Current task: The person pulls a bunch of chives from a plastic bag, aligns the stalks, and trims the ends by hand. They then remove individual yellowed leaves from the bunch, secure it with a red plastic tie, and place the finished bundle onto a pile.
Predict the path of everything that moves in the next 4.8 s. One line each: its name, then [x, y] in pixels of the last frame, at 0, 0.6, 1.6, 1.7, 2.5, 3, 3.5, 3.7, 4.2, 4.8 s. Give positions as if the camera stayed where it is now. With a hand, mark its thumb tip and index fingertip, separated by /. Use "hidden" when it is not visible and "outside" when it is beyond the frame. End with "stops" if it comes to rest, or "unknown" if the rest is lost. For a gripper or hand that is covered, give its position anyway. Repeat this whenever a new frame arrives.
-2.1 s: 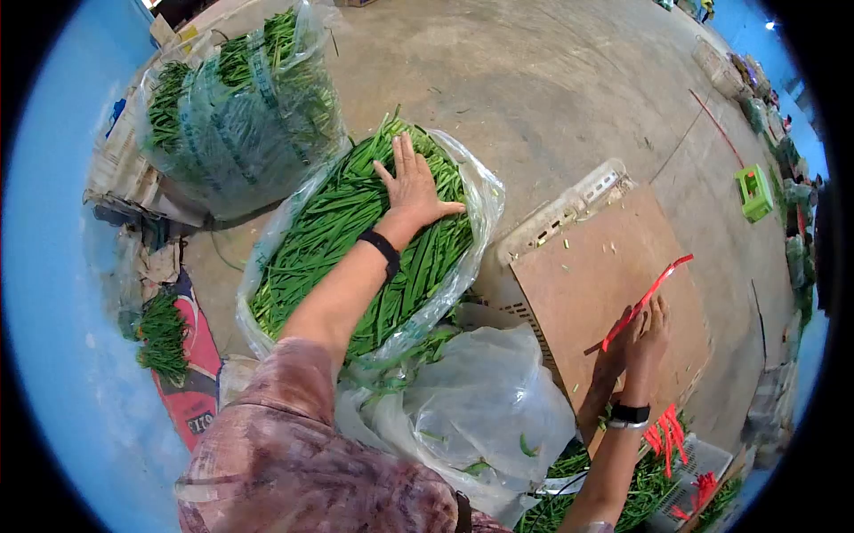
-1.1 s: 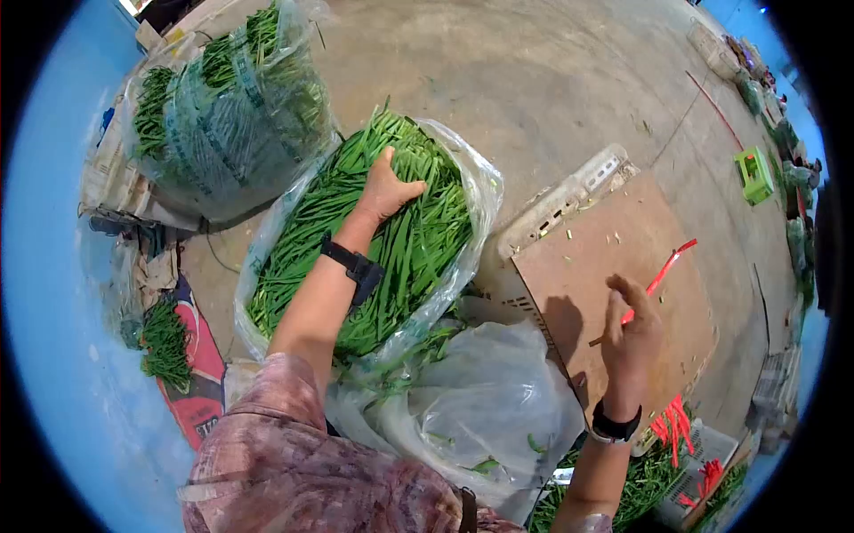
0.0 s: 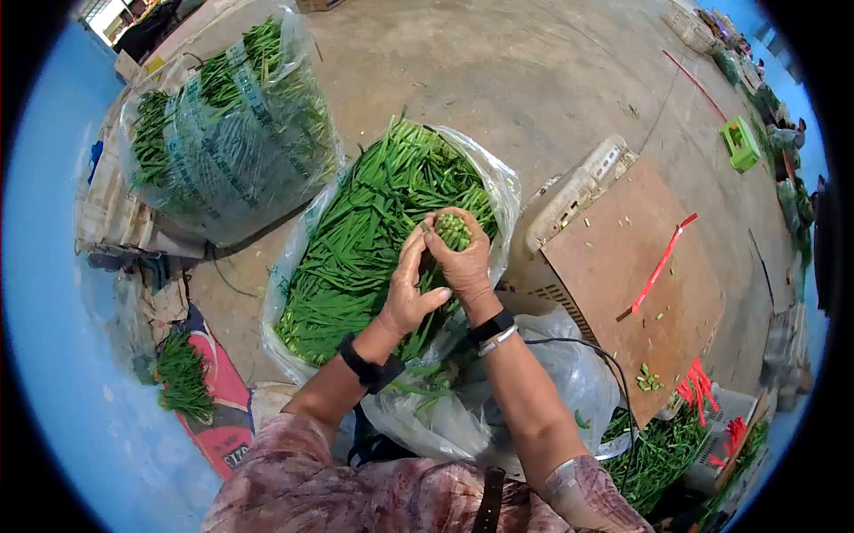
bunch of green chives: [451, 237] [365, 468] [581, 482] [581, 480] [620, 477] [643, 495] [656, 460] [649, 464] [668, 455] [663, 453]
left hand: [447, 288]/[428, 227] [406, 317]/[445, 265] [575, 517]/[614, 483] [580, 519]/[603, 484] [579, 514]/[587, 503] [634, 521]/[662, 490] [645, 493]/[658, 455] [638, 510]/[649, 472] [650, 483]/[661, 464] [650, 489]/[659, 466]
right hand: [426, 233]/[439, 215] [349, 479]/[329, 456] [712, 375]/[710, 348] [704, 379]/[703, 356] [679, 486]/[684, 461] [662, 502]/[677, 464] [660, 485]/[686, 463] [684, 470]/[685, 444] [671, 505]/[676, 481] [632, 485]/[659, 467]

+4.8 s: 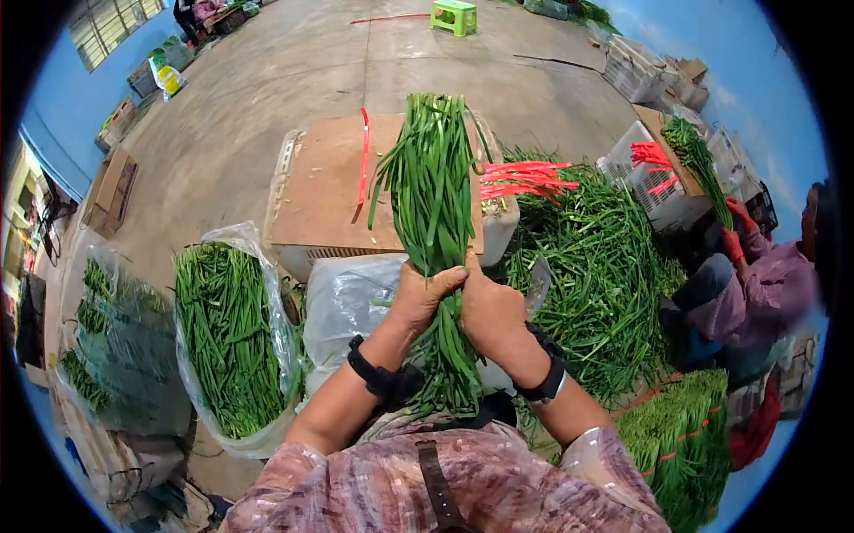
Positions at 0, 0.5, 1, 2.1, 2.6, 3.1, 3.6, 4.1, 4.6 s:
bunch of green chives: [435, 240] [442, 244] [489, 266] [466, 291] [451, 312] [449, 317] [444, 321] [450, 323] [458, 329]
left hand: [463, 270]/[459, 249] [457, 267]/[462, 263] [499, 300]/[502, 294] [431, 347]/[437, 334] [413, 359]/[442, 358] [407, 367]/[403, 380] [406, 369]/[436, 369] [418, 376]/[427, 382] [427, 390]/[433, 377]
right hand: [467, 287]/[472, 250] [497, 298]/[488, 282] [494, 269]/[471, 251] [543, 276]/[549, 256] [539, 263]/[538, 253] [576, 255]/[571, 251] [507, 274]/[512, 273] [503, 282]/[513, 273] [514, 283]/[531, 261]

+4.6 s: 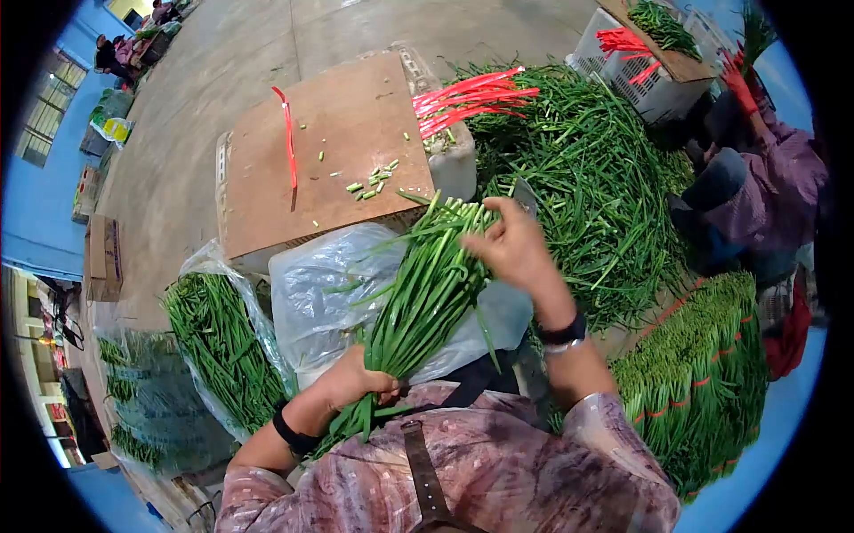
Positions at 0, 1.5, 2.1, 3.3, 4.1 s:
bunch of green chives: [416, 306] [369, 280] [370, 274] [366, 275] [361, 271]
left hand: [393, 385]/[401, 366] [346, 354]/[343, 320] [346, 349]/[346, 324] stops
right hand: [468, 238]/[488, 202] [449, 253]/[452, 244] [449, 222]/[453, 202] [442, 189]/[451, 179] [507, 202]/[509, 204]

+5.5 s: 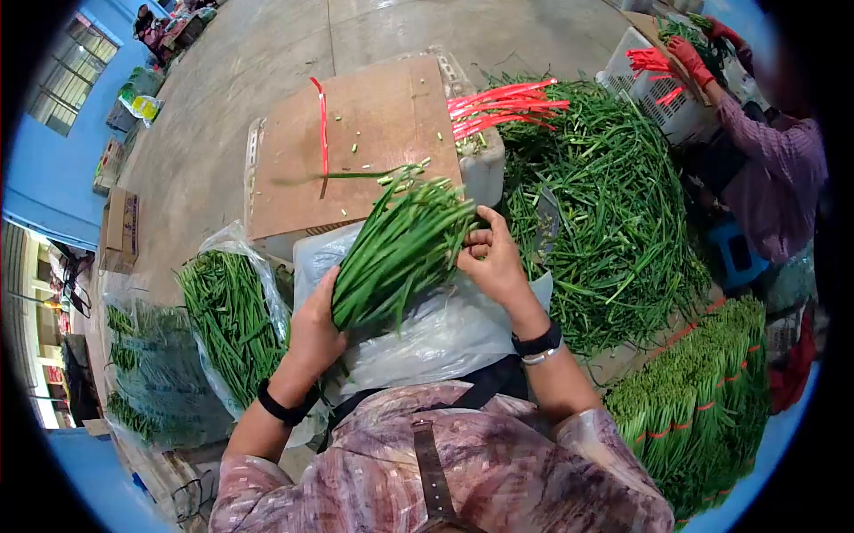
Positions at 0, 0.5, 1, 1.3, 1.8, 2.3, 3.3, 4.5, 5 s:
bunch of green chives: [390, 260] [389, 254] [389, 252] [383, 251] [383, 252] [377, 257] [379, 256] [384, 261] [370, 247]
left hand: [345, 315]/[334, 264] [344, 312]/[338, 264] [345, 314]/[338, 262] [339, 317]/[334, 265] [339, 317]/[336, 266] [338, 314]/[326, 263] [333, 314]/[321, 263] [317, 303]/[327, 259] [302, 283]/[299, 247]
right hand: [454, 252]/[478, 211] [482, 224]/[477, 215] [459, 234]/[475, 218] [525, 214]/[533, 208] [500, 223]/[501, 219] [443, 235]/[441, 218] [508, 224]/[501, 223] [539, 246]/[549, 226] [446, 229]/[459, 224]

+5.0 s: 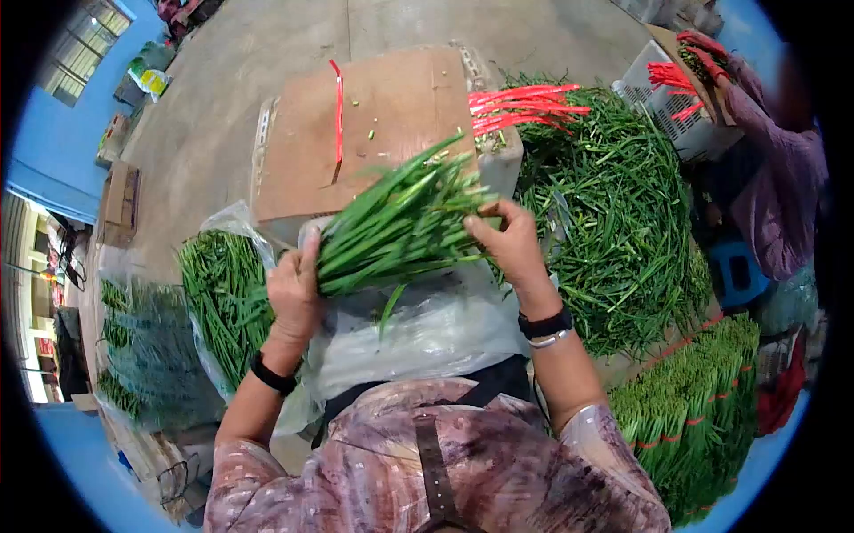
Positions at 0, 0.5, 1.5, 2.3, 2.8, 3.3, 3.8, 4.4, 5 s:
bunch of green chives: [384, 237] [394, 247] [393, 243] [392, 245] [394, 248] [392, 250] [396, 257] [396, 258] [397, 266]
left hand: [310, 269]/[312, 232] [319, 275]/[344, 241] [324, 273]/[346, 242] [324, 277]/[348, 246] [321, 281]/[343, 248] [325, 282]/[342, 253] [329, 283]/[342, 257] [328, 283]/[346, 260] [328, 285]/[345, 265]
right hand: [465, 225]/[477, 221] [502, 233]/[505, 237] [478, 220]/[479, 214] [477, 211]/[480, 203] [560, 196]/[567, 199] [467, 237]/[460, 226] [483, 252]/[472, 241] [461, 221]/[472, 223] [481, 235]/[485, 243]

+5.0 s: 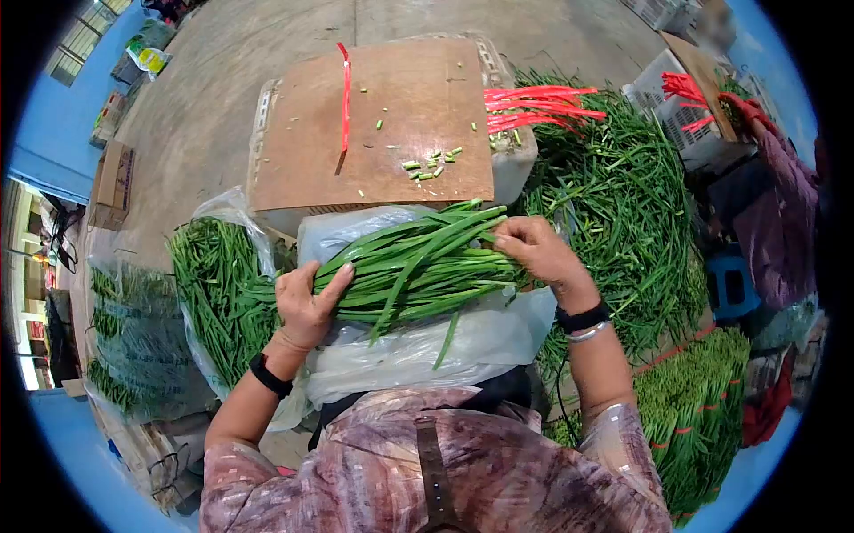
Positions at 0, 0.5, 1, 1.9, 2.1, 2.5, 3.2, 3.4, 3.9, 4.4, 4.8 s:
bunch of green chives: [406, 270] [409, 269] [409, 265] [391, 245] stops
left hand: [331, 287]/[351, 268] [332, 285]/[353, 266] [329, 284]/[352, 263] [328, 286]/[317, 234] stops
right hand: [496, 243]/[499, 250] [575, 235]/[578, 220] [532, 193]/[528, 197] [492, 270]/[488, 259] [473, 256]/[489, 264] [465, 235]/[470, 233] [597, 215]/[583, 216] [612, 253]/[623, 248] [473, 301]/[471, 283] [470, 247]/[481, 240] [469, 237]/[473, 212]

